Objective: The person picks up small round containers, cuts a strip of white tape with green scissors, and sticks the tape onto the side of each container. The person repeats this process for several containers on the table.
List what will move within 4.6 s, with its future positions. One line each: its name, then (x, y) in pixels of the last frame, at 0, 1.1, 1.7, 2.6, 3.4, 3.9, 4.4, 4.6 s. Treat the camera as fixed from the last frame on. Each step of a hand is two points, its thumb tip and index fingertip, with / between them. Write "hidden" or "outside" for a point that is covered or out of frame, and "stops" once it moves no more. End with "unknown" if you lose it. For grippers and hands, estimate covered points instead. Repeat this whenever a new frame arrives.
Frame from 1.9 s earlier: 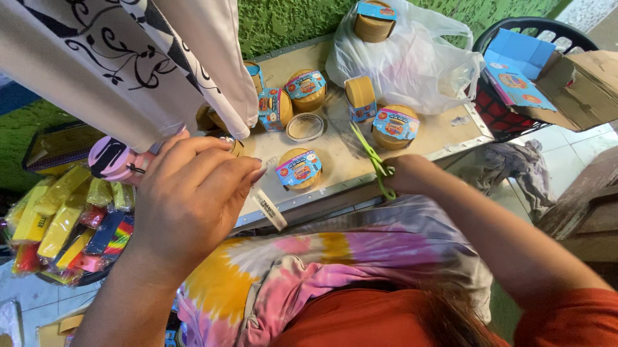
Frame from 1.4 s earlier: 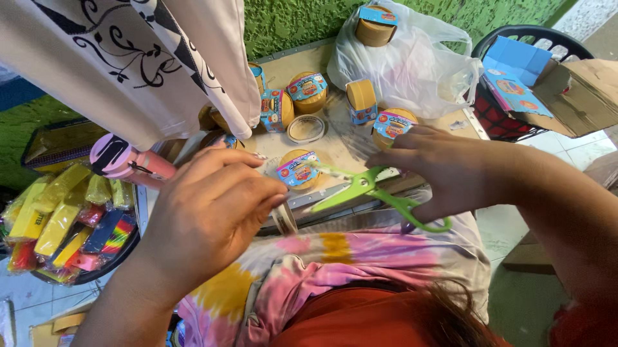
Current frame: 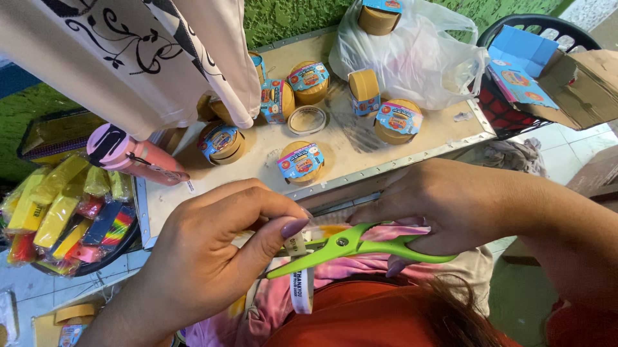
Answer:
green scissors: (350, 242) (313, 232) (339, 207) (349, 237) (352, 241) (365, 235) (343, 196) (331, 201)
white printed tape strip: (300, 275) (228, 243) (267, 235) (297, 237) (298, 244) (306, 248) (297, 250) (299, 243)
left hand: (291, 226)/(293, 216) (223, 240)/(217, 226) (266, 231)/(268, 201) (296, 248)/(304, 199) (314, 251)/(322, 211) (303, 250)/(308, 187) (300, 232)/(277, 177) (301, 237)/(281, 178)
right hand: (401, 255)/(353, 228) (333, 247)/(323, 227) (350, 236)/(339, 204) (378, 276)/(351, 231) (378, 279)/(358, 250) (380, 274)/(356, 235) (336, 241)/(329, 192) (320, 234)/(322, 191)

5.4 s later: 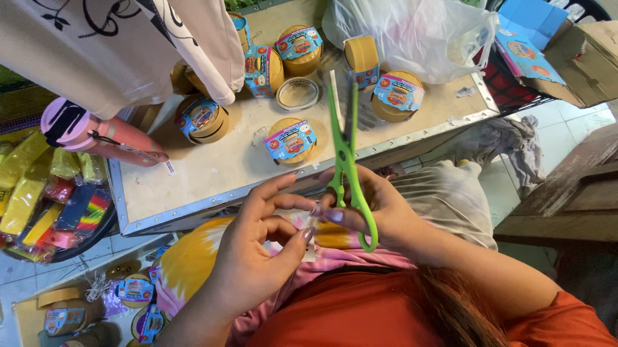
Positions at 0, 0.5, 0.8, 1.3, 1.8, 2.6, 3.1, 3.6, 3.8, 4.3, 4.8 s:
green scissors: (346, 159) (377, 174) (350, 133) (331, 126) (356, 124) (348, 123) stops
white printed tape strip: (311, 239) (296, 241) (291, 192) (284, 170) (273, 165) (295, 214) (293, 219) (290, 225) (294, 229) (303, 242) (315, 236)
small white tape piece: hidden hidden (272, 151) (265, 137) (255, 139) hidden hidden hidden (282, 188) (305, 191) (307, 185)
left hand: (303, 240)/(291, 177) (282, 233)/(268, 167) (281, 196)/(244, 141) (279, 176)/(244, 129) (271, 174)/(241, 135) (291, 228)/(262, 227) (291, 230)/(263, 227) (290, 237)/(257, 224) (294, 247)/(248, 185) (300, 253)/(268, 196) (314, 250)/(289, 195)
right hand: (333, 221)/(323, 185) (388, 221)/(358, 181) (333, 194)/(324, 151) (317, 177)/(316, 145) (361, 159)/(384, 125) (324, 211)/(311, 201) (324, 218)/(313, 207) (331, 196)/(325, 188) (334, 187)/(330, 175) (323, 196)/(313, 194) (313, 202)/(309, 194)

